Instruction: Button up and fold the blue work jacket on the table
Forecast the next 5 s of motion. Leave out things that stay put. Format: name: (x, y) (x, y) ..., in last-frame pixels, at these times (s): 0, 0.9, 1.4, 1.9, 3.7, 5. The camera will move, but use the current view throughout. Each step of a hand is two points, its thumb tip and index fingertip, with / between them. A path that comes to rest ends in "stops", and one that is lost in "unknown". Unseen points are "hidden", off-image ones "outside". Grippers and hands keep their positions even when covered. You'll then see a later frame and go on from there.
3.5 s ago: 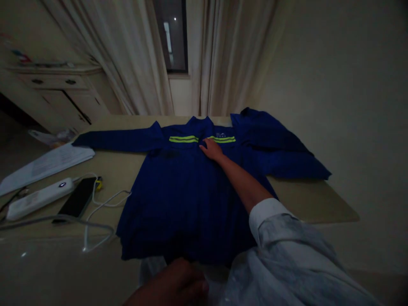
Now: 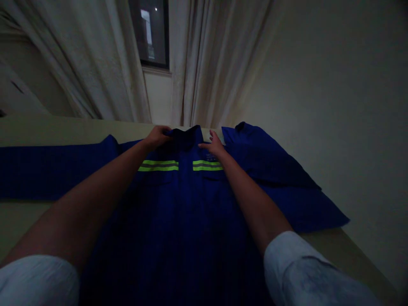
blue work jacket with reflective stripes: (182, 221) (178, 227) (171, 242) (172, 254) (171, 232) (187, 234)
left hand: (174, 139)/(174, 136) (178, 160)/(176, 147) (32, 170)/(5, 181) outside/(0, 82) (128, 151)/(121, 156) (181, 183)/(180, 169)
right hand: (198, 146)/(205, 132) (184, 160)/(189, 147) (156, 196)/(166, 173) (156, 195)/(167, 170) (226, 156)/(237, 145) (297, 178)/(315, 183)

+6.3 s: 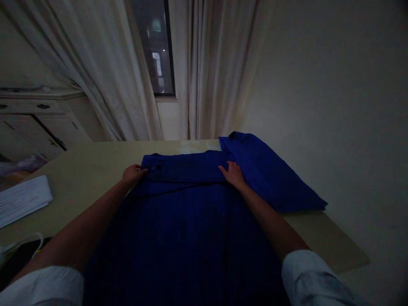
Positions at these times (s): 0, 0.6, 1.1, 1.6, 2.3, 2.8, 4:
blue work jacket with reflective stripes: (188, 221) (184, 213) (184, 225) (180, 236) (189, 276) (178, 180) (178, 209)
left hand: (149, 169)/(143, 168) (149, 157)/(140, 152) (156, 181)/(147, 170) outside/(70, 291) outside (101, 175)/(105, 169) (118, 233)/(118, 227)
right hand: (220, 166)/(226, 161) (214, 154)/(221, 145) (214, 176)/(217, 164) (264, 248)/(268, 225) (318, 259)/(303, 222) unknown

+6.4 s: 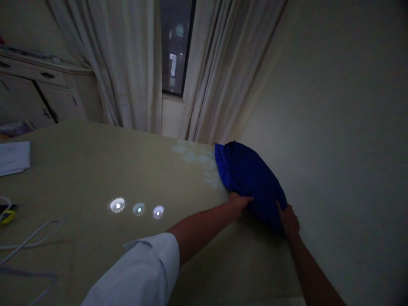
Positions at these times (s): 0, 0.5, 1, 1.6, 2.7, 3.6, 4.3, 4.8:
blue work jacket with reflective stripes: hidden hidden hidden hidden (191, 237) (185, 243) (191, 241) (186, 237)
folded blue work trousers: (251, 183) (172, 157) (152, 153) (128, 141) (134, 147) (140, 145) (138, 146) (128, 139)
left hand: (255, 197)/(246, 193) (141, 127)/(131, 121) (168, 170)/(172, 157) (138, 154)/(146, 148) (127, 173)/(124, 165) (170, 133)/(168, 134) (153, 161)/(153, 152) (145, 155)/(140, 148)
right hand: (276, 201)/(282, 206) (149, 192)/(151, 174) (207, 168)/(216, 165) (161, 159)/(163, 157) (254, 224)/(256, 211) (257, 225)/(266, 217) (258, 228)/(266, 218) (260, 224)/(266, 217)

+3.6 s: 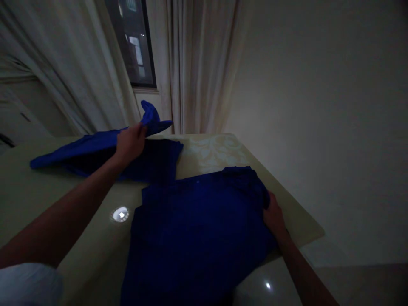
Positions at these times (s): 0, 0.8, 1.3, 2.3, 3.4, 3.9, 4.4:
blue work jacket with reflective stripes: (194, 234) (199, 230) (193, 229) (211, 221) (186, 252) (191, 228) (174, 231)
folded blue work trousers: (118, 153) (117, 153) (105, 149) (28, 190) stops
left hand: (149, 132)/(148, 133) (141, 165)/(138, 156) (130, 161)/(123, 154) (168, 217)/(150, 197) (19, 296)/(47, 287) (146, 186)/(137, 186) (133, 159)/(123, 146)
right hand: (256, 200)/(263, 190) (258, 201)/(263, 191) (258, 199)/(262, 190) (245, 191)/(253, 180) (305, 229)/(287, 205) (234, 186)/(237, 177) (200, 185)/(202, 174)

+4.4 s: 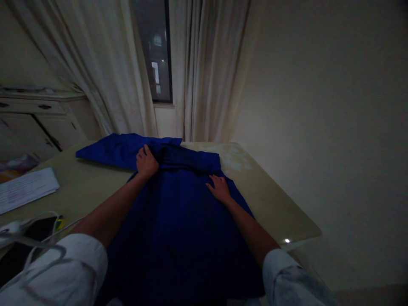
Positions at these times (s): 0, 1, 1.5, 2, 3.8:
blue work jacket with reflective stripes: (185, 219) (183, 224) (179, 223) stops
left hand: (156, 157)/(150, 148) (189, 176)/(192, 166) unknown
right hand: (208, 183)/(209, 175) (255, 157)/(252, 157) (243, 180)/(247, 176) (234, 183)/(238, 176) (235, 184)/(238, 179)

